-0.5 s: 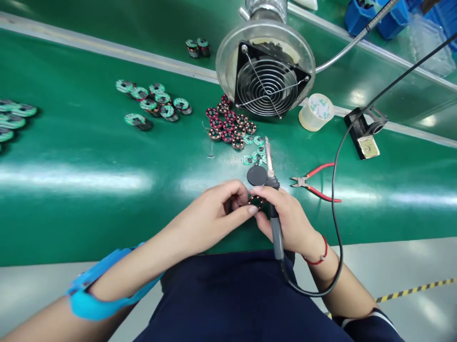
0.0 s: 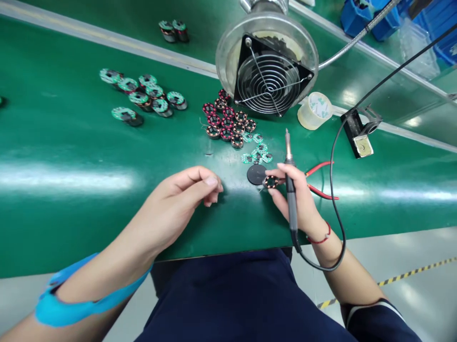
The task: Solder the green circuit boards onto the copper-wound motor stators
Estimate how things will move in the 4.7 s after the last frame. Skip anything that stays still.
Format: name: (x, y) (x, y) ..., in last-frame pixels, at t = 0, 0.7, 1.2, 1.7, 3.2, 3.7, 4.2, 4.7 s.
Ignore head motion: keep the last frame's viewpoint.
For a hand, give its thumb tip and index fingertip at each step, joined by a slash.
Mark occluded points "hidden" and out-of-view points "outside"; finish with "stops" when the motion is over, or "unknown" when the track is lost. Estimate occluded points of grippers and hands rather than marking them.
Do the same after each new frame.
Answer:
soldering iron: (291, 195) (286, 182) (276, 189) (291, 179) (274, 179) (270, 181) (287, 196) (305, 210)
copper-wound motor stator: (271, 181) (256, 174) (255, 176) stops
green ring circuit board: hidden (251, 157) (255, 182) (269, 172) (257, 176) stops
left hand: (220, 180)/(214, 191) (239, 160)/(242, 158) (258, 175)/(249, 163) (251, 180)/(254, 178) (252, 174)/(249, 180) (250, 173)/(248, 177) (248, 173)/(245, 176) (245, 173)/(244, 176)
right hand: (270, 189)/(271, 166) (272, 178)/(267, 155) (252, 187)/(240, 167) (264, 181)/(278, 150) (262, 174)/(255, 159) (260, 175)/(249, 162) (272, 188)/(271, 166) (284, 205)/(286, 188)

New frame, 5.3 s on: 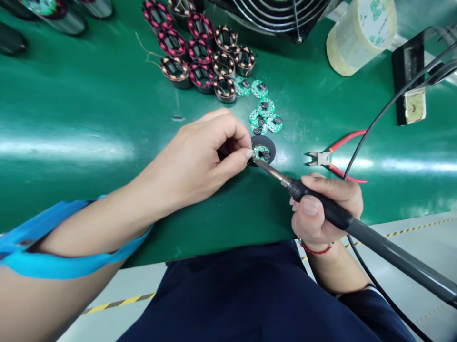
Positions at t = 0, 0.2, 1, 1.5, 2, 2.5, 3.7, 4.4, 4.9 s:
soldering iron: (344, 221) (342, 221) (340, 224) (302, 190) (284, 173) (278, 185) (306, 188) (328, 196) (351, 204)
left hand: (243, 148)/(242, 154) (243, 148)/(242, 155) (241, 148)/(240, 155) (242, 149)/(242, 155) (244, 163)/(243, 165) (254, 155)/(245, 164) (243, 149)/(245, 159) stops
right hand: (301, 202)/(297, 177) (299, 201)/(292, 180) (296, 206)/(292, 178) (274, 163)/(265, 128) (262, 162)/(251, 129) (265, 175)/(237, 153) (283, 165)/(279, 126) unknown

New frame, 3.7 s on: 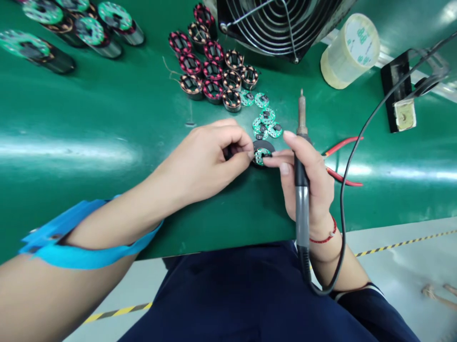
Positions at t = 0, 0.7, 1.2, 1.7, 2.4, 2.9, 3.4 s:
soldering iron: (302, 185) (321, 190) (338, 195) (340, 197) (286, 170) (281, 164) (282, 169)
left hand: (246, 152)/(247, 162) (247, 154)/(243, 162) (248, 153)/(245, 161) (247, 152)/(244, 161) (242, 146)/(242, 153) (243, 170)/(245, 161) (247, 157)/(246, 164)

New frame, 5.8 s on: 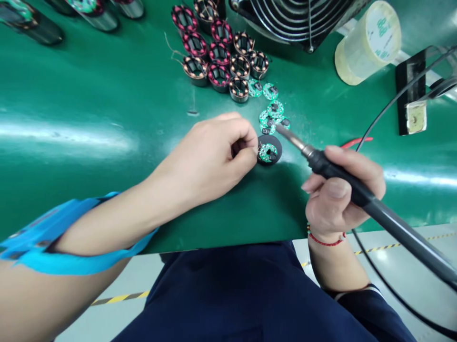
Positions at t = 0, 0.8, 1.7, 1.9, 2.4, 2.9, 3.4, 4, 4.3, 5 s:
soldering iron: hidden (308, 175) (302, 184) (295, 177) (317, 172) (315, 181) (295, 183) (314, 194) (303, 193) (283, 161)
copper-wound motor stator: (268, 154) (267, 155) (272, 166) (269, 158) (161, 91) (67, 21) stops
green ring circuit board: (268, 152) (282, 157) (271, 162) (268, 154) (156, 82) (49, 6) stops
copper-wound motor stator: (196, 70) (196, 70) (196, 70) (196, 70) (196, 70) (193, 72) (280, 169) (286, 181) (278, 180) (270, 150)
left hand: (247, 149)/(248, 158) (267, 161)/(274, 154) (275, 157)/(287, 157) (275, 153)/(288, 158) (151, 78)/(153, 74) (203, 92)/(192, 78) (278, 178)/(263, 165) (245, 151)/(231, 167) (274, 181)/(256, 191) (228, 144)/(221, 147)

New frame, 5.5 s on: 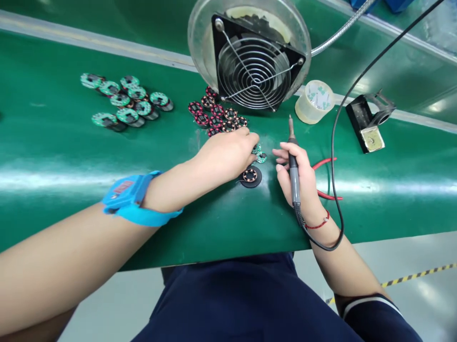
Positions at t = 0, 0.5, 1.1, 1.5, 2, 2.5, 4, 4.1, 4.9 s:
soldering iron: (293, 171) (298, 170) (295, 167) (289, 178) (297, 175) (289, 174) (260, 184) (266, 181) (267, 186)
green ring circuit board: hidden hidden (258, 154) (269, 161) (278, 168) (268, 168) (250, 175) (251, 175) (249, 169)
left hand: (251, 156)/(252, 146) (246, 162)/(244, 159) (255, 157)/(252, 154) (270, 169)/(262, 156) (255, 172)/(258, 155) (247, 176)/(245, 174) (247, 171)/(245, 178) (247, 171)/(247, 176) (243, 170)/(244, 176)
right hand: (279, 167)/(278, 146) (281, 166)/(280, 144) (279, 166)/(275, 145) (263, 176)/(268, 150) (275, 173)/(279, 147) (265, 177)/(272, 146) (249, 181)/(234, 162) (251, 178)/(237, 159) (253, 179)/(239, 163)

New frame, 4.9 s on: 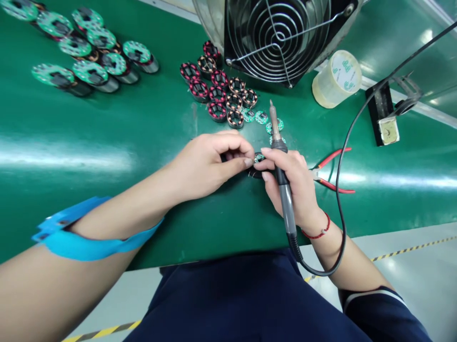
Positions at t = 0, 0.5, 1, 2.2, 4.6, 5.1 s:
soldering iron: (283, 181) (315, 197) hidden (322, 195) (334, 198) (325, 193)
right hand: (264, 170)/(253, 152) (294, 187)/(300, 160) unknown

